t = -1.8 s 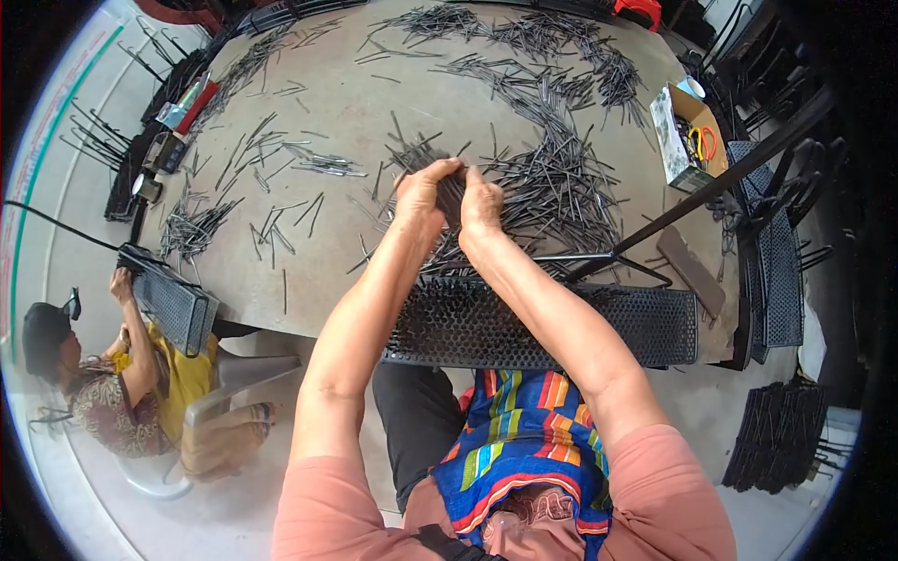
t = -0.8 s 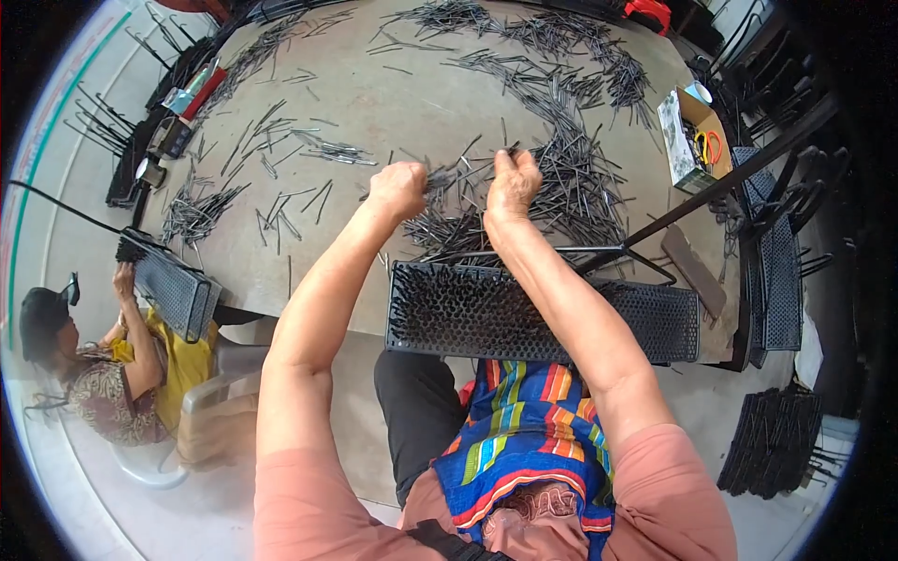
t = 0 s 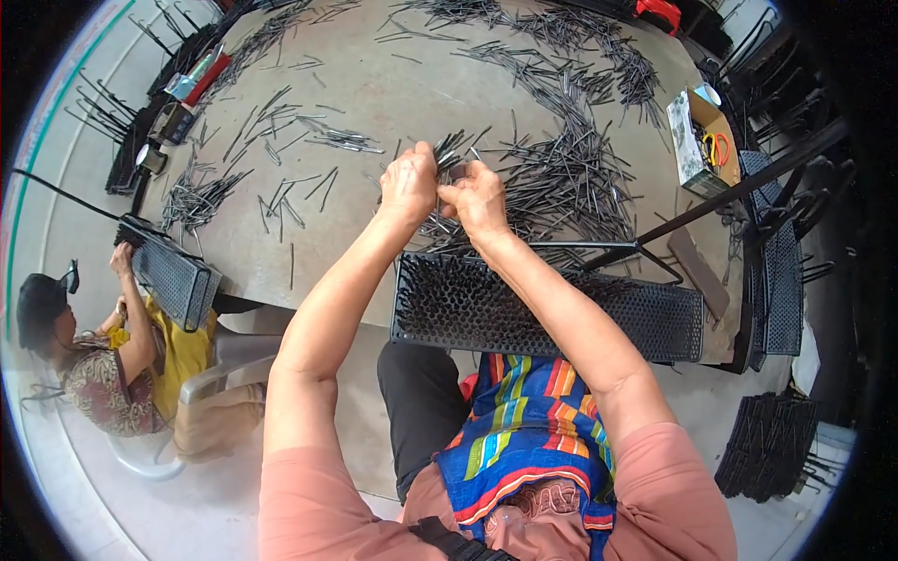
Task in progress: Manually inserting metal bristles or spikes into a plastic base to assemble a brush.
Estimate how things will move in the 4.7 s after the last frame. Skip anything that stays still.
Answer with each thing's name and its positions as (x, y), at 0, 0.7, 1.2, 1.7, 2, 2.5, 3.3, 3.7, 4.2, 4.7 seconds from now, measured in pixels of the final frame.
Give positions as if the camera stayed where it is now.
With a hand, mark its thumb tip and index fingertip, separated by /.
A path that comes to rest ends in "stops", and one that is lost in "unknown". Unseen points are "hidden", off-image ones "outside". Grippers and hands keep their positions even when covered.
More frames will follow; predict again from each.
bundle of thin dark metal rods: (441, 163) (399, 184) (322, 227) (334, 261) (373, 332) (546, 404) (554, 447) (581, 410) (586, 390) (589, 388)
long perforated tray with black hanger: (547, 310) (547, 310) (547, 310) (547, 310) (567, 311) (621, 349) (560, 310) (551, 309) (554, 320) (554, 320)
left hand: (431, 173)/(422, 162) (397, 160)/(399, 155) (344, 221)/(336, 217) (346, 254)/(342, 249) (386, 326)/(386, 310) (560, 414)/(559, 388) (564, 464)/(573, 448) (591, 426)/(593, 413) (603, 396)/(605, 384) (605, 394)/(608, 387)
right hand: (440, 191)/(446, 182) (424, 183)/(427, 188) (456, 177)/(455, 181) (498, 338)/(499, 344) (626, 362)/(625, 368) (667, 333)/(662, 303) (689, 349)/(694, 343) (673, 342)/(678, 339) (655, 360)/(678, 345) (610, 378)/(612, 383)

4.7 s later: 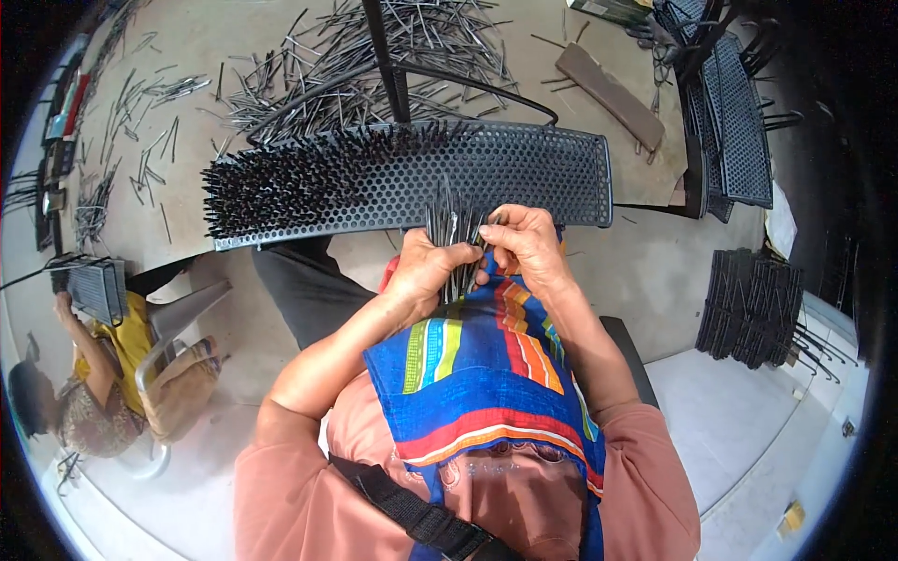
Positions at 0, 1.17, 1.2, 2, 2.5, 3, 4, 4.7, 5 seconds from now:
bundle of thin dark metal rods: (455, 245) (454, 218) (453, 218) (453, 215) (456, 212) (463, 192) (470, 199) (464, 213) (463, 211)
thin dark metal rod: (485, 236) (499, 128) (497, 128) hidden hidden hidden hidden hidden hidden
thin dark metal rod: hidden hidden hidden hidden (502, 186) (530, 106) hidden hidden hidden
left hand: (479, 250)/(483, 240) (478, 219)/(479, 221) (478, 219)/(478, 221) (475, 212)/(478, 212) (480, 210)/(485, 203) (490, 202)/(494, 199) (487, 212)/(492, 206) stops
right hand: (483, 229)/(489, 234) (495, 128)/(498, 123) (495, 128)/(498, 123) (505, 131)/(507, 118) (511, 160)/(511, 155) (528, 106)/(534, 103) (502, 183)/(503, 175) (534, 126)/(536, 122) (524, 136)/(526, 125)

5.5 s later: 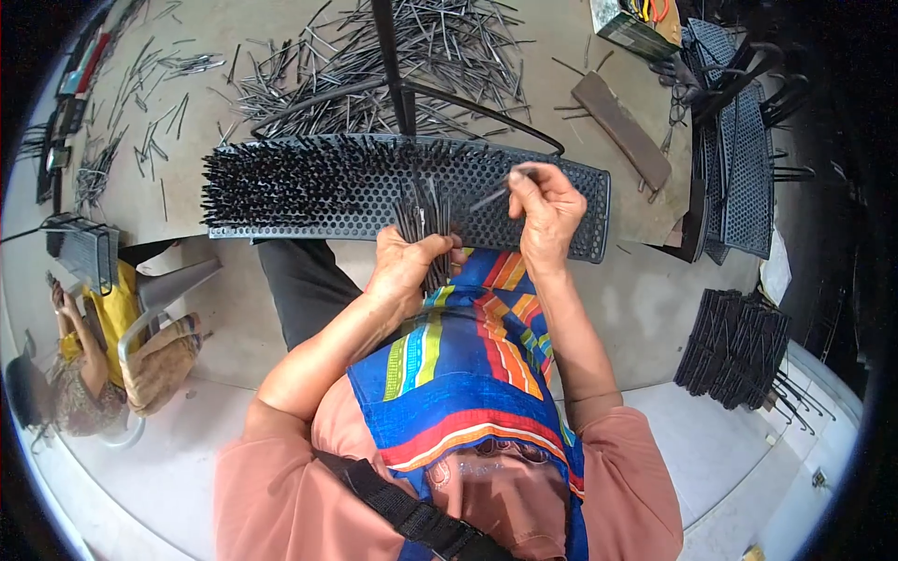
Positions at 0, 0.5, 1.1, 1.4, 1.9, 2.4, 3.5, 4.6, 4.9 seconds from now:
bundle of thin dark metal rods: (428, 231) (434, 233) (433, 234) (435, 232) (435, 233) (429, 234) (439, 233) (445, 238) (445, 237)
thin dark metal rod: (498, 194) (489, 158) hidden hidden hidden hidden hidden hidden hidden
thin dark metal rod: hidden hidden hidden (462, 214) (466, 219) (516, 177) (489, 152) hidden hidden
right hand: (506, 177)/(508, 174) (491, 163)/(494, 154) (478, 159)/(482, 148) (480, 154)/(481, 141) (474, 204)/(473, 187) (526, 169)/(529, 164) (494, 155)/(500, 148) (535, 158)/(541, 156) (533, 154)/(538, 152)

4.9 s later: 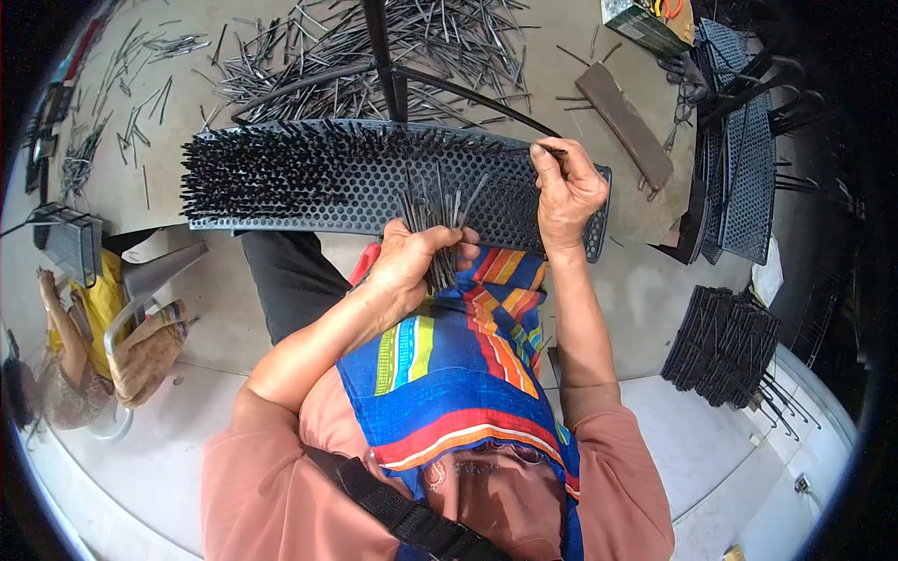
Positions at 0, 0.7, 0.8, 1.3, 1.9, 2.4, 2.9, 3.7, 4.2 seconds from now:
bundle of thin dark metal rods: (436, 230) (442, 235) (440, 235) (437, 233) (437, 232) (434, 231) (419, 230) (423, 228) (412, 226)
thin dark metal rod: hidden hidden hidden hidden hidden hidden hidden (450, 211) (499, 149)
left hand: (456, 233)/(463, 226) (460, 246)/(468, 231) (459, 246)/(467, 232) (456, 244)/(465, 231) (456, 243)/(465, 231) (454, 241)/(463, 228) (444, 233)/(451, 224) (448, 232)/(457, 221) (436, 227)/(440, 217)
right hand: (534, 147)/(539, 145) (516, 151)/(521, 148) (514, 150)/(519, 147) (524, 148)/(528, 148) (524, 151)/(526, 148) (513, 151)/(512, 138) (494, 169)/(500, 157) (449, 210)/(452, 202) (498, 151)/(506, 145)

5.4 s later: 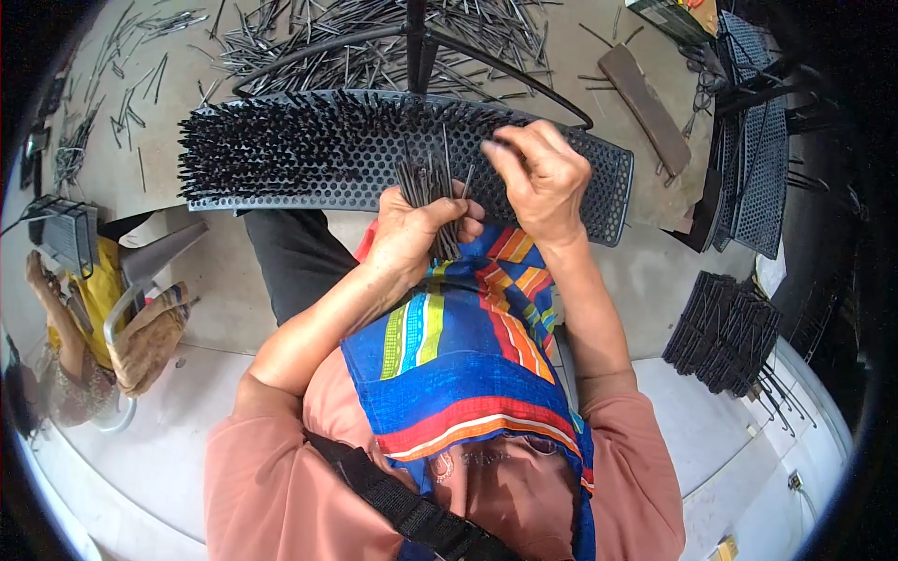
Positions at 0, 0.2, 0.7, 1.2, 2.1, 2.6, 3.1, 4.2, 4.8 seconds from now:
bundle of thin dark metal rods: (432, 205) (437, 206) (441, 213) (461, 226) (449, 216) (441, 222) (415, 240) (410, 221) (410, 216)
thin dark metal rod: (467, 187) (478, 192) (522, 128) hidden hidden hidden hidden hidden hidden
thin dark metal rod: hidden hidden hidden hidden (483, 183) (480, 198) (499, 177) (480, 122) hidden
left hand: (460, 202)/(464, 190) (464, 204)/(471, 195) (467, 214)/(472, 206) (482, 234)/(489, 226) (474, 215)/(479, 210) (469, 220)/(474, 212) (440, 247)/(449, 236) (430, 226)/(440, 214) (432, 219)/(439, 209)
right hand: (494, 149)/(495, 136) (488, 170)/(491, 159) (530, 130)/(535, 127) (504, 168)/(507, 151) (514, 166)/(520, 148) (474, 198)/(475, 190) (506, 163)/(509, 157) (476, 124)/(484, 117) (464, 129)/(472, 119)

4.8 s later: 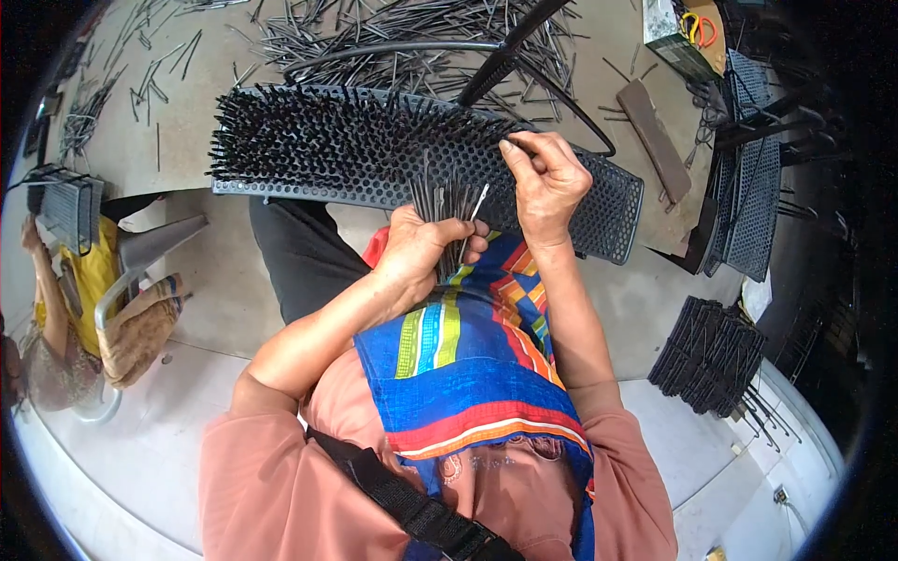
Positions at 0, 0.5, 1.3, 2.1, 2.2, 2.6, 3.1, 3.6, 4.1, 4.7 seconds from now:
bundle of thin dark metal rods: (448, 222) (451, 221) (449, 216) (450, 215) (449, 214) (452, 215) (460, 218) (458, 215) (465, 218) (466, 218)
thin dark metal rod: (478, 205) (480, 203) (481, 199) (482, 199) (479, 198) (484, 198) (496, 202) (537, 149) (533, 148) hidden
left hand: (469, 226)/(476, 217) (472, 224)/(479, 215) (472, 222)/(477, 211) (472, 220)/(477, 212) (472, 219)/(475, 213) (475, 220)/(477, 213) (485, 219)/(492, 208) (481, 219)/(489, 211) (486, 221)/(492, 213) (491, 220)/(499, 206)
right hand: (508, 145)/(517, 137) (508, 148)/(513, 141) (500, 145)/(504, 133) (518, 146)/(524, 142) (515, 149)/(521, 146) (515, 148)/(518, 139) (495, 197)/(496, 189) (557, 149)/(561, 144) (535, 152)/(539, 147) (494, 203)/(496, 201)

